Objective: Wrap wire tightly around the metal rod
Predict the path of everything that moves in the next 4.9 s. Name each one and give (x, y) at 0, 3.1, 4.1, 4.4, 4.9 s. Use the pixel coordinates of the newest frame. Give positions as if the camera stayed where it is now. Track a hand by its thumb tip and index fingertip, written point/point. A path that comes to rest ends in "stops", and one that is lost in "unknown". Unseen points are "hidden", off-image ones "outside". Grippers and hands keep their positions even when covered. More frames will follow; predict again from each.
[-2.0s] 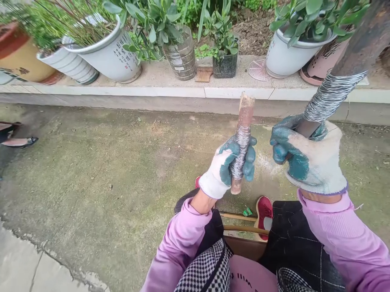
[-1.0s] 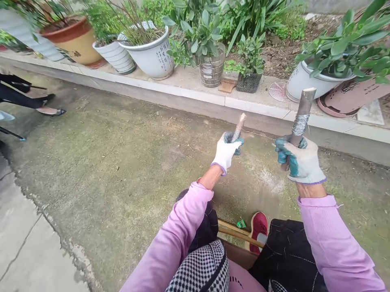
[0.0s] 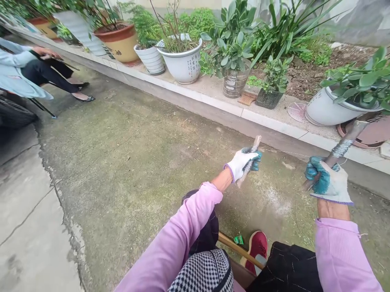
long wire-wrapped rod: (338, 152) (273, 161) (258, 164) (258, 158) (253, 151)
short stick spool of wire: (249, 161) (252, 180) stops
left hand: (261, 156)/(259, 153) (264, 169)/(265, 163) (266, 156)/(261, 159) (261, 150)/(258, 153) (259, 147)/(255, 148)
right hand: (306, 156)/(316, 161) (265, 169)/(268, 171) (259, 166)/(260, 174) (264, 172)/(263, 173) (260, 169)/(262, 168)

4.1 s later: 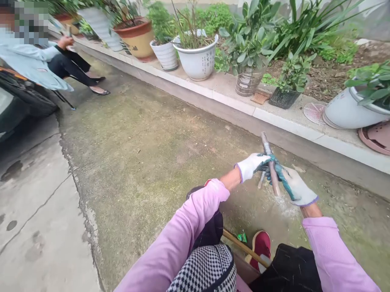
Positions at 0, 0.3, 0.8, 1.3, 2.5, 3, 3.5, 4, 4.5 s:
long wire-wrapped rod: (271, 164) (270, 158) (266, 150) (277, 152) (286, 167) (289, 167) (291, 168) (286, 165) (283, 163)
left hand: (280, 157)/(273, 159) (275, 150)/(271, 152) (273, 147)/(268, 148) (281, 159)/(276, 155) unknown
right hand: (272, 166)/(272, 173) (277, 173)/(275, 174) (272, 169)/(274, 168) (278, 165)/(282, 170) (285, 173)/(285, 181) (286, 174)/(288, 177) (293, 175)/(294, 185) unknown

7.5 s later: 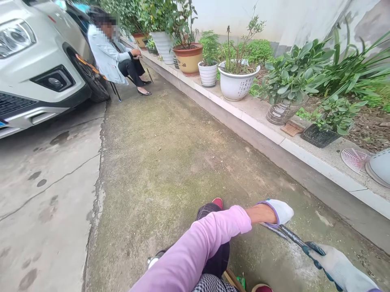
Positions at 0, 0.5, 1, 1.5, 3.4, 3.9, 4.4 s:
long wire-wrapped rod: (297, 240) (298, 243) (312, 237) (328, 229) (292, 249) (307, 228) (329, 224)
left hand: (285, 218)/(282, 220) (285, 227)/(282, 229) unknown
right hand: (301, 250)/(312, 259) (299, 251)/(294, 232) unknown

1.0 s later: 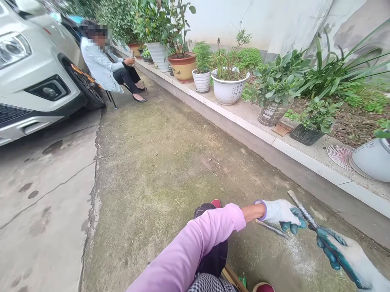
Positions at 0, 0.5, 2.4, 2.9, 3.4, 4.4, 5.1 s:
long wire-wrapped rod: (301, 228) (314, 218) (285, 242) (299, 222) (317, 215) (325, 216) (308, 230)

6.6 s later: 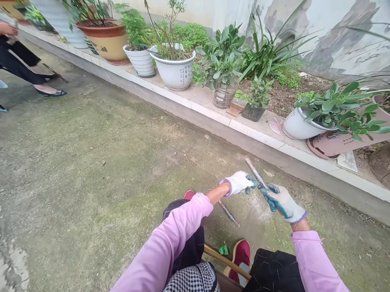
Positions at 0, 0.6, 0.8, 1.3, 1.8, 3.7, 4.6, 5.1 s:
long wire-wrapped rod: (262, 182) (264, 186) (263, 175) (263, 177) (271, 185) (249, 216) (241, 221) (244, 219)
left hand: (257, 187)/(252, 189) (260, 184)/(263, 180) (262, 179)/(262, 176) (266, 184)/(262, 177) (256, 185)/(256, 188) (243, 235)/(247, 234) (239, 230)/(237, 231) (239, 224)/(240, 223)
right hand: (258, 190)/(263, 192) (266, 185)/(261, 194) (264, 183)/(264, 181) (263, 186)/(263, 189) (273, 192)/(265, 193) (247, 229)/(249, 226) (245, 235)/(244, 230) (242, 232)/(242, 224)

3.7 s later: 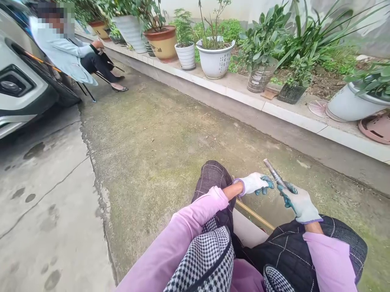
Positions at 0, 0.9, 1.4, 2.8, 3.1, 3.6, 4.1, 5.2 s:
long wire-wrapped rod: (278, 179) (270, 182) (273, 179) (275, 185) (285, 180) (269, 202) (280, 183) (279, 182)
left hand: (272, 189)/(276, 189) (268, 187)/(266, 186) (269, 183)/(270, 182) (270, 192)/(269, 195) (270, 187)/(268, 187) (266, 190)/(264, 191) (268, 190)/(270, 191) (268, 189)/(268, 189)
right hand: (277, 187)/(278, 189) (274, 190)/(272, 191) (272, 187)/(271, 185) (272, 190)/(275, 194) (282, 187)/(276, 190) (270, 205)/(274, 207) (277, 189)/(276, 191) (276, 192)/(275, 192)

